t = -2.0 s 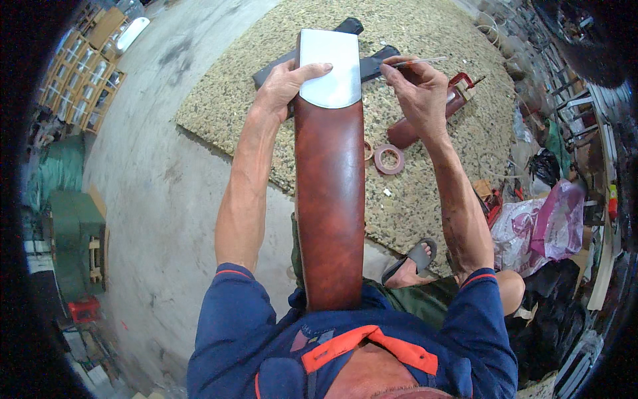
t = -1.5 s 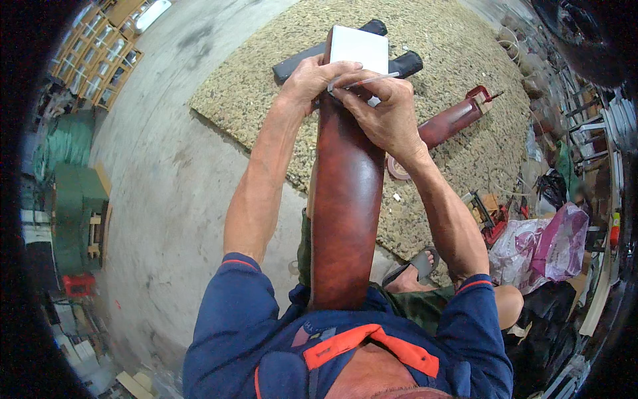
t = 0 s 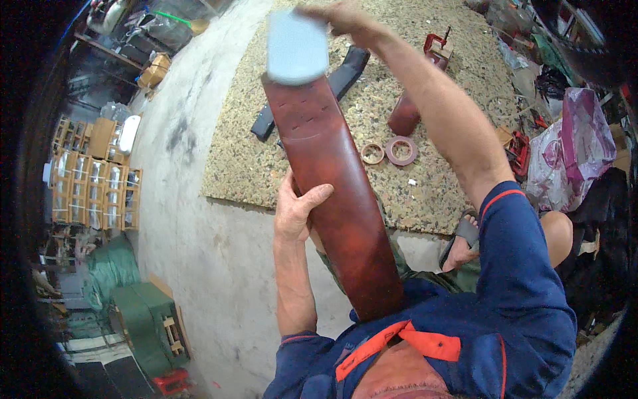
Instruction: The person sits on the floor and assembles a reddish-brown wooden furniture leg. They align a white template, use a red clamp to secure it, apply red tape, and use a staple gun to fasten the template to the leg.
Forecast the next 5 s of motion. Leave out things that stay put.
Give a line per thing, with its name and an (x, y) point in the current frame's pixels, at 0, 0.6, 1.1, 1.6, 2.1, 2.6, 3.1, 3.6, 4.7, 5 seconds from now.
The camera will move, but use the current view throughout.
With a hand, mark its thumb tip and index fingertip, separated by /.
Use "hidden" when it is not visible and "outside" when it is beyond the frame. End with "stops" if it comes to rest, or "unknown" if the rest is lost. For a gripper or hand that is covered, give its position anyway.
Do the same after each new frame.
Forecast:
reddish-brown furniture leg: (334, 195) (298, 218) (273, 185) (361, 234) (352, 243) stops
white template plate: (297, 47) (448, 177) (411, 177) stops
yellow pneumatic staple gun: hidden (489, 157) (489, 157) (478, 157) (465, 160) (427, 223) (421, 226) (420, 225) (419, 228) (423, 235)
left hand: (326, 187)/(312, 155) (269, 199)/(263, 178) (249, 207)/(249, 190) (357, 237)/(358, 208) (362, 230)/(361, 210) (363, 234)/(359, 216) (365, 235)/(361, 214) (365, 237)/(363, 216) stops
right hand: (298, 13)/(307, 21) (453, 180)/(452, 190) (473, 174)/(487, 163) (485, 162)/(492, 148) (466, 181)/(462, 162) (430, 241)/(424, 212) (428, 243)/(421, 212) (429, 241)/(420, 211) (431, 244)/(421, 218) (438, 246)/(422, 219)

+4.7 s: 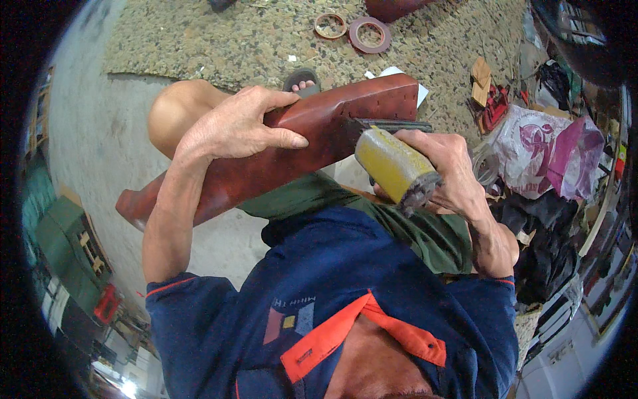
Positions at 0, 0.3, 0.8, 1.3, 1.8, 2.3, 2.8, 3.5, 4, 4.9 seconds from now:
yellow pneumatic staple gun: (395, 162) (397, 173) (396, 171) (396, 169) (396, 171) (395, 169) (393, 166) (398, 180) (395, 177) (392, 174)
right hand: (397, 180)/(395, 141) (403, 186)/(396, 144) (403, 183)/(394, 141) (411, 177)/(398, 141) (405, 184)/(397, 141) (406, 180)/(397, 140) (410, 174)/(399, 143) (421, 184)/(402, 149) (418, 181)/(399, 148) (412, 170)/(402, 148)

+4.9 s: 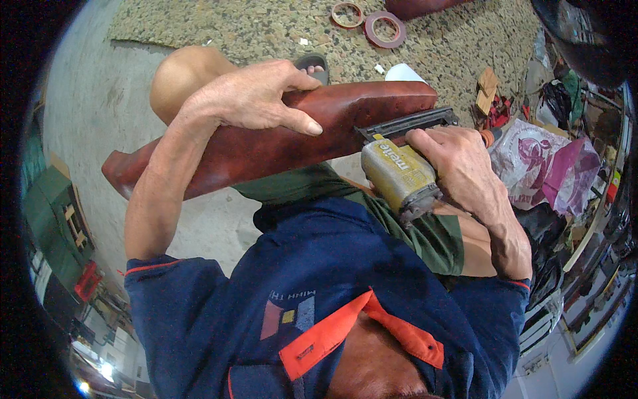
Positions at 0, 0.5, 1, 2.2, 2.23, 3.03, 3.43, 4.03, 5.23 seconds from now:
reddish-brown furniture leg: (271, 140) (272, 141) (267, 144) (267, 141) (267, 140) (268, 139) (266, 141) (265, 141) (320, 108)
yellow pneumatic staple gun: (401, 168) (412, 183) (403, 178) (397, 178) (399, 180) (403, 177) (403, 176) (397, 176) (403, 148)
left hand: (310, 134)/(318, 101) (314, 137)/(319, 103) (315, 139)/(315, 100) (311, 135)/(315, 101) (311, 135)/(315, 100) (314, 133)/(315, 99) (316, 134)/(316, 99) (309, 131)/(312, 100) (314, 106)/(303, 72)
right hand: (420, 166)/(413, 143) (434, 180)/(421, 154) (428, 179)/(414, 151) (423, 179)/(415, 156) (424, 180)/(415, 156) (432, 182)/(415, 152) (434, 184)/(413, 149) (428, 180)/(419, 155) (392, 163)/(413, 133)

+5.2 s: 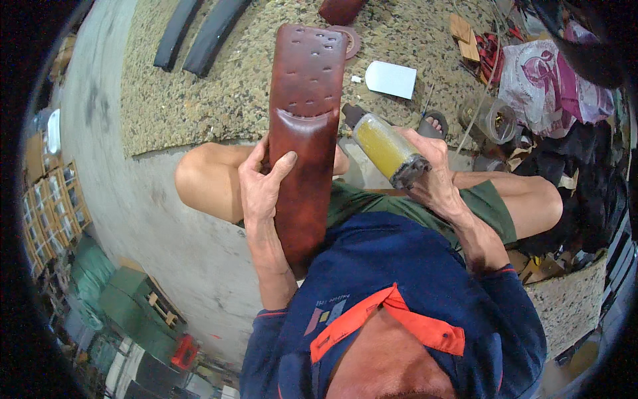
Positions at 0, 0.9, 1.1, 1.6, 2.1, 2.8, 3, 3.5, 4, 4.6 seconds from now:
reddish-brown furniture leg: (304, 150) (310, 149) (311, 150) (311, 150) (318, 150) (323, 153) (323, 153) (323, 154) (327, 153) (326, 147)
yellow pneumatic staple gun: (387, 148) (389, 142) (389, 142) (393, 140) (403, 148) (375, 140) (369, 139) (374, 135) (446, 56) (448, 37)
left hand: (295, 153)/(279, 128) (304, 157)/(285, 127) (306, 157)/(286, 128) (308, 159)/(290, 127) (314, 161)/(296, 127) (325, 161)/(305, 128) (326, 161)/(306, 127) (327, 163)/(308, 128) (320, 164)/(304, 132) (263, 140)/(283, 150)
right hand: (386, 165)/(388, 130) (394, 160)/(389, 126) (395, 159)/(391, 125) (403, 166)/(395, 130) (413, 177)/(406, 132) (386, 156)/(379, 122) (385, 150)/(377, 122) (389, 159)/(382, 129) (460, 81)/(450, 42) (438, 47)/(439, 36)

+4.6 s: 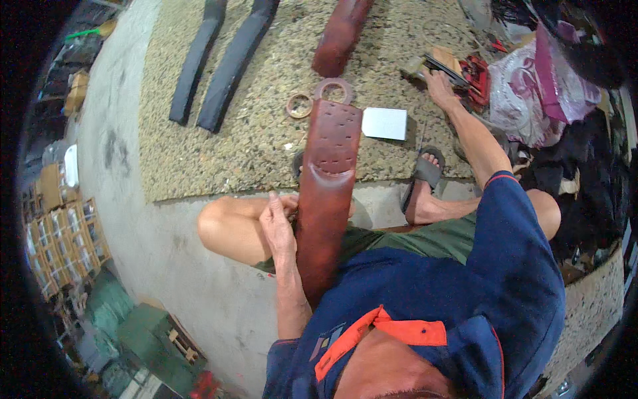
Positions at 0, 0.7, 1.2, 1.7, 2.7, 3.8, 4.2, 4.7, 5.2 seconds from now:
reddish-brown furniture leg: (326, 198) (326, 202) (340, 234) (419, 211) (446, 189) stops
yellow pneumatic staple gun: (431, 72) (439, 85) stops
large red tape roll: (334, 92) (334, 92) (381, 72) (616, 184) (551, 208) (541, 245) (540, 246) (539, 233) (540, 228)
left hand: (272, 194)/(291, 202) (335, 218)/(307, 188) (346, 261)/(324, 205) (391, 233)/(436, 170) (501, 190)/(501, 179) (489, 237)/(486, 233) (480, 225)/(477, 225) (470, 203)/(469, 201) (466, 191)/(461, 186)
right hand: (426, 81)/(425, 70) (337, 121)/(335, 109) (381, 75)/(378, 71) (625, 234)/(628, 151) (558, 214)/(577, 197) (521, 260)/(539, 249) (530, 248)/(541, 243) (530, 236)/(540, 233) (534, 228)/(544, 226)

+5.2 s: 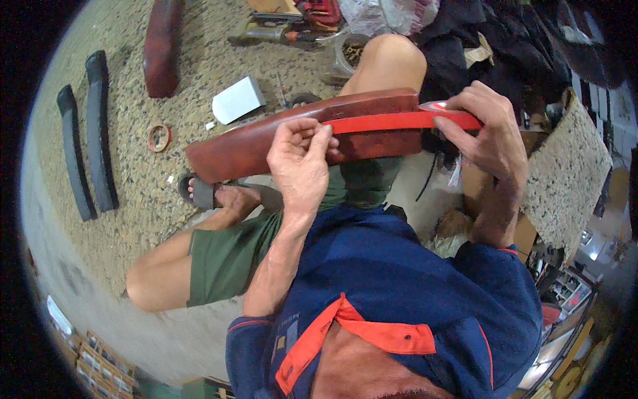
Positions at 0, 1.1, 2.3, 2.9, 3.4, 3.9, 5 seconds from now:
large red tape roll: (449, 115) (457, 109) (453, 104) (450, 104) (445, 110) (391, 104) (316, 81)
left hand: (325, 124)/(317, 121) (335, 116)/(322, 122) (333, 117)/(322, 125) (396, 172)/(364, 112) (409, 168)/(380, 100) (382, 104)/(381, 100) (333, 82)/(339, 81)
right hand: (441, 118)/(454, 110) (446, 110)/(458, 104) (442, 103)/(455, 98) (438, 103)/(452, 98) (431, 114)/(436, 99) (439, 110)/(444, 94) (337, 54)/(338, 47)

